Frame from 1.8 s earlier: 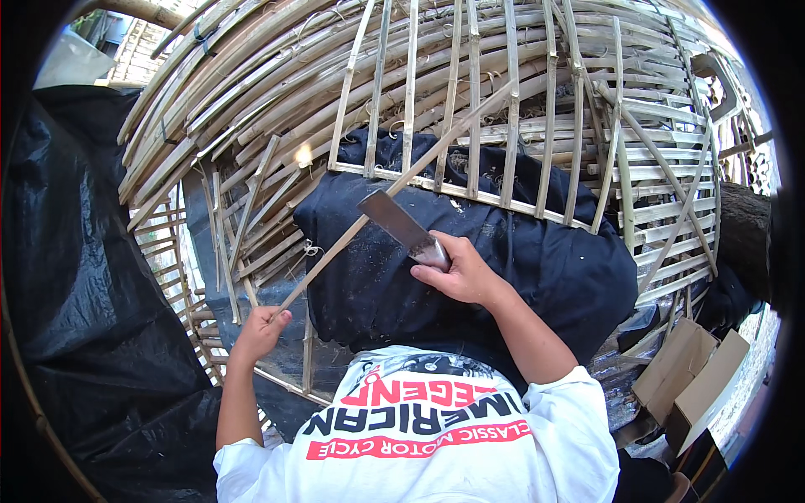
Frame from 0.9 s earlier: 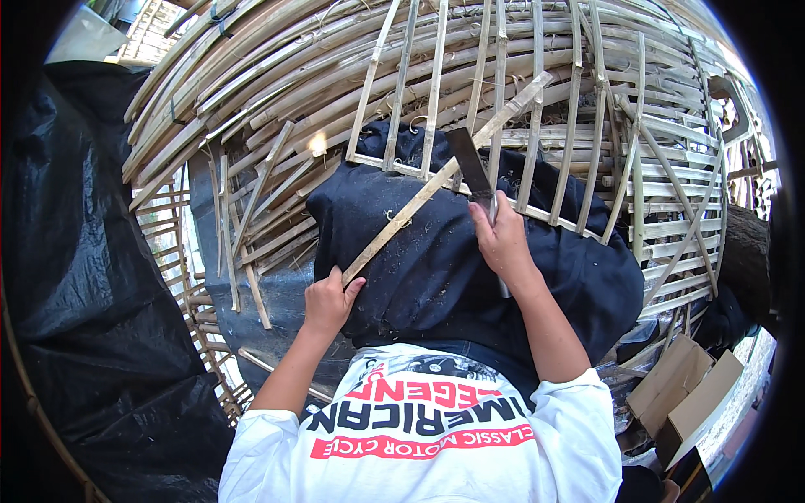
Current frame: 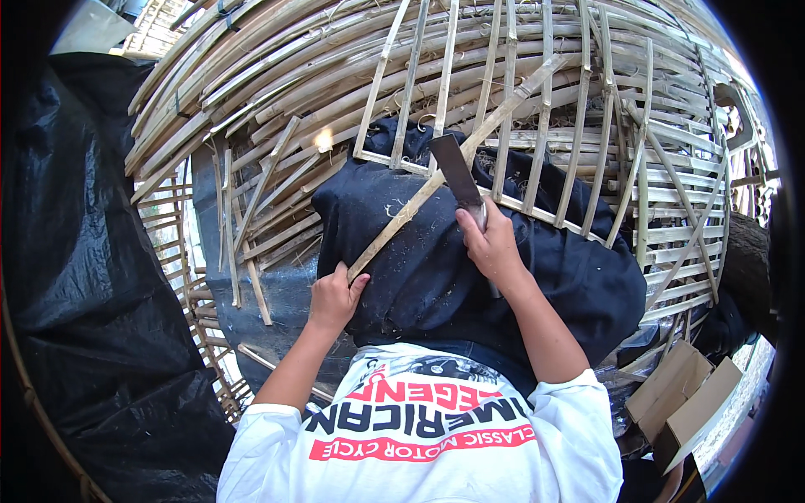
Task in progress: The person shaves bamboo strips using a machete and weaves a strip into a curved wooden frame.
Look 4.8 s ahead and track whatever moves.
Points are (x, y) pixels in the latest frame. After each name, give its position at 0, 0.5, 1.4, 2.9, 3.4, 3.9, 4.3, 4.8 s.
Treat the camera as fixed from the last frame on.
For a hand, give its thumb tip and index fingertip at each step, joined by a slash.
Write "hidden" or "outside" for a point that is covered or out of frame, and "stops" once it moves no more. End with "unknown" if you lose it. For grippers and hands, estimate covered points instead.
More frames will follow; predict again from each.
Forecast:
machete with metal handle: (472, 207) (432, 238) (505, 236) (541, 244) (542, 272) (591, 273) (539, 285) (575, 275)
long bamboo strip: (444, 172) (446, 167) (523, 135) (557, 104) (406, 98) (319, 104) (328, 129) (349, 184)
left hand: (370, 275)/(346, 277) (369, 275)/(346, 276) (451, 294)/(388, 263) (464, 246)/(461, 246) (425, 237)/(439, 241) (434, 259)/(443, 247) (466, 283)/(474, 263) (482, 302)/(495, 269)
right hand: (457, 214)/(470, 218) (431, 253)/(449, 248) (501, 241)/(499, 251) (488, 247)/(516, 221) (498, 273)/(520, 256) (551, 275)/(575, 254) (499, 300)/(515, 279) (533, 303)/(552, 275)

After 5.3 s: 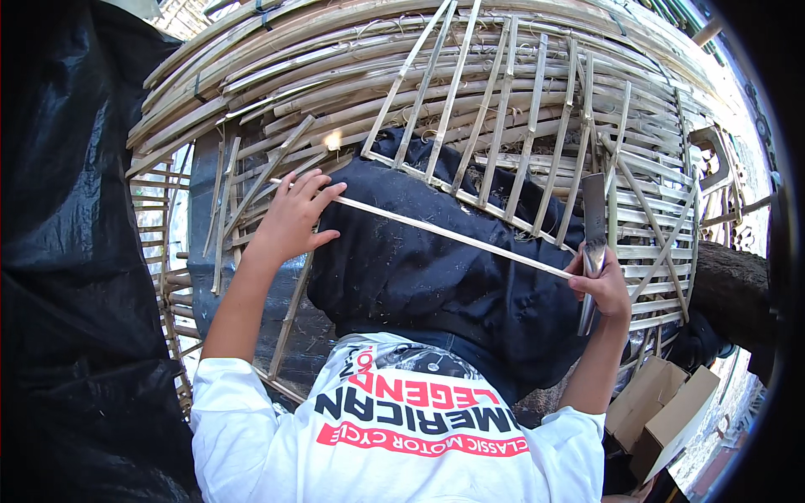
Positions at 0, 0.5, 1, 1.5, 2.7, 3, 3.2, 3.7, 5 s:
machete with metal handle: (594, 255) (618, 218) (424, 240) (452, 218) (458, 220) (473, 210) (482, 203) (461, 223) (501, 180)
long bamboo strip: (428, 228) (444, 197) (435, 187) (433, 182) (440, 184) (439, 181) (440, 182) hidden (447, 178)
left hand: (333, 227)/(340, 183) (350, 248)/(336, 250) (365, 258)/(351, 260) (368, 257)/(355, 261) stops
right hand: (568, 281)/(580, 256) (603, 212)/(603, 206) (428, 250)/(427, 228) (465, 222)/(463, 207) (469, 217)/(469, 214) (486, 209)/(486, 202) (495, 209)/(494, 195) (473, 224)/(471, 217) (482, 184)/(511, 179)

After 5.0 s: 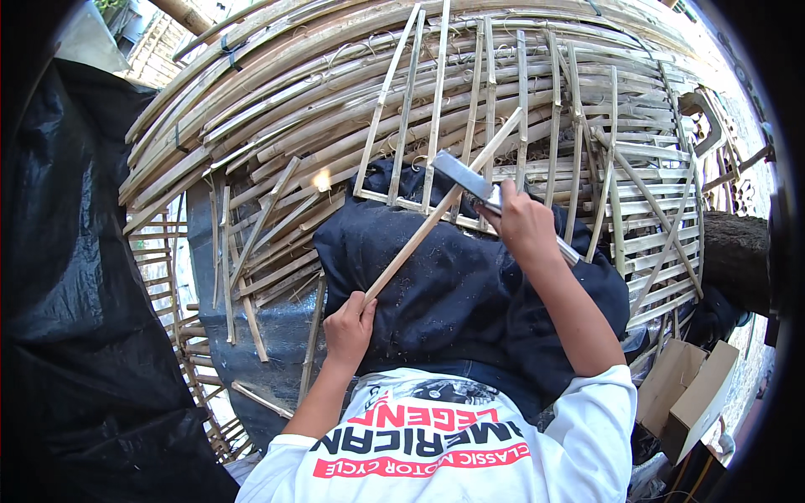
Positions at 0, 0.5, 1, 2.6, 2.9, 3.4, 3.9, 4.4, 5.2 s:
machete with metal handle: (499, 201) (440, 254) (439, 250) (507, 134) (495, 139) (500, 144) (474, 172) (494, 133) (526, 119)
long bamboo strip: (443, 206) (427, 207) (427, 197) (417, 190) (414, 193) (416, 199) (410, 205) (410, 202) (414, 192)
left hand: (374, 301)/(363, 306) (360, 303)/(353, 311) (353, 298)/(350, 311) (354, 290)/(347, 307) (349, 291)/(341, 306) (350, 298)/(341, 313) (349, 300)/(340, 314) (351, 302)/(342, 317) (348, 296)/(343, 314)
right hand: (481, 209)/(510, 198) (421, 269)/(448, 249) (424, 270)/(447, 244) (480, 144)/(509, 137) (473, 143)/(502, 143) (480, 148)/(507, 151) (457, 182)/(485, 166) (474, 137)/(503, 136) (504, 115)/(532, 127)

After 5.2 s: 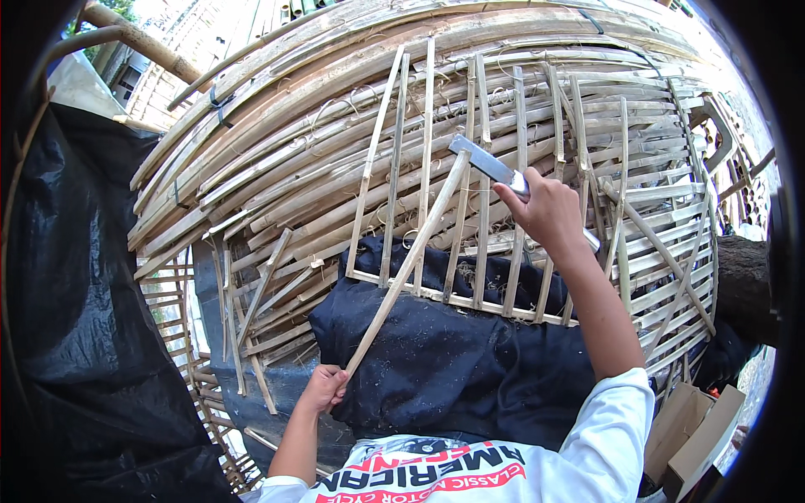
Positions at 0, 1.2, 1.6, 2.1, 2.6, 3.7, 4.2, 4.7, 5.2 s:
machete with metal handle: (523, 187) (447, 257) (457, 265) (426, 297) (428, 289) (430, 249) (442, 245) (436, 281) (468, 244)
long bamboo strip: (409, 262) (409, 330) (421, 328) (416, 332) (422, 331) (419, 329) (423, 324) (424, 326) (429, 322)
left hand: (345, 370)/(341, 385) (369, 428)/(367, 445) (371, 429)/(373, 443) (375, 432)/(370, 441) (378, 429)/(374, 437) (377, 429)/(375, 435) stops
right hand: (498, 187)/(531, 193) (420, 269)/(462, 258) (434, 272)/(476, 268) (402, 317)/(450, 300) (404, 306)/(450, 287) (406, 270)/(449, 245) (417, 267)/(461, 241) (415, 296)/(458, 268) (439, 258)/(489, 246)

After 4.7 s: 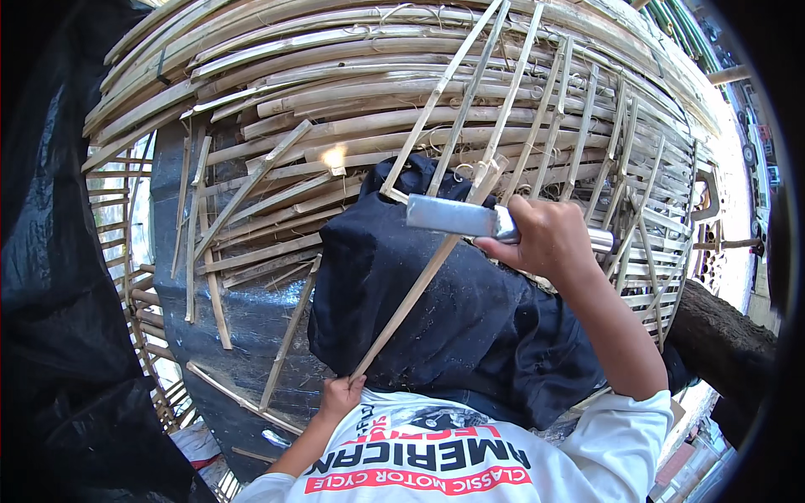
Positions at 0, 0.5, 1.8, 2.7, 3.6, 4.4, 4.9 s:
machete with metal handle: (506, 224) (541, 198) (490, 221) (586, 332) (593, 343) stops
long bamboo strip: (430, 269) (434, 266) (404, 262) (392, 205) (608, 220) (561, 318) (563, 310)
left hand: (365, 377)/(358, 384) (365, 378)/(358, 381) (350, 371)/(349, 389) (340, 367)/(341, 382) (489, 270)/(483, 252) (466, 321)/(455, 296) (491, 282)/(489, 257)
right hand: (481, 234)/(529, 218) (512, 202)/(554, 206) (468, 226)/(510, 217) (596, 325)/(568, 342) (602, 329)/(584, 340) (614, 333)/(602, 316) (614, 329)/(606, 323)

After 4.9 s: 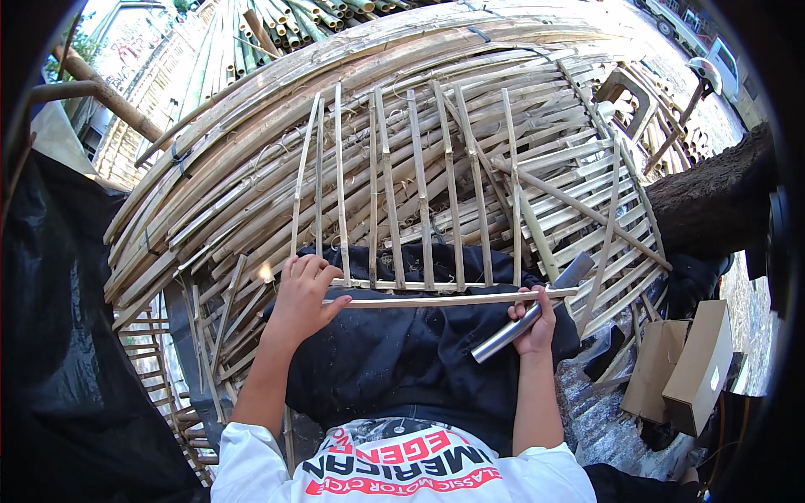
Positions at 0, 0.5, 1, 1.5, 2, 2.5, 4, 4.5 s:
machete with metal handle: (536, 308) (545, 301) (551, 300) (556, 300) (557, 303) (555, 303) (554, 303) (548, 299)
long bamboo strip: (447, 301) (427, 253) (428, 255) (424, 264) (421, 275) (418, 285) (433, 307) (431, 311)
comb-like bamboo slat frame: (402, 195) (402, 195) (396, 192) (391, 179) (347, 190) (277, 197) (262, 80) (231, 145)
left hand: (351, 304)/(339, 288) (396, 299)/(399, 296) (389, 276)/(393, 278) (370, 267)/(374, 267) (265, 237)/(278, 233) (159, 199)/(170, 196) unknown
right hand: (546, 288)/(535, 288) (569, 280)/(550, 279) (572, 280)/(555, 279) (575, 282)/(559, 281) (578, 284)/(563, 282) (577, 282)/(562, 280) (571, 283)/(558, 280) (563, 279)/(550, 278)

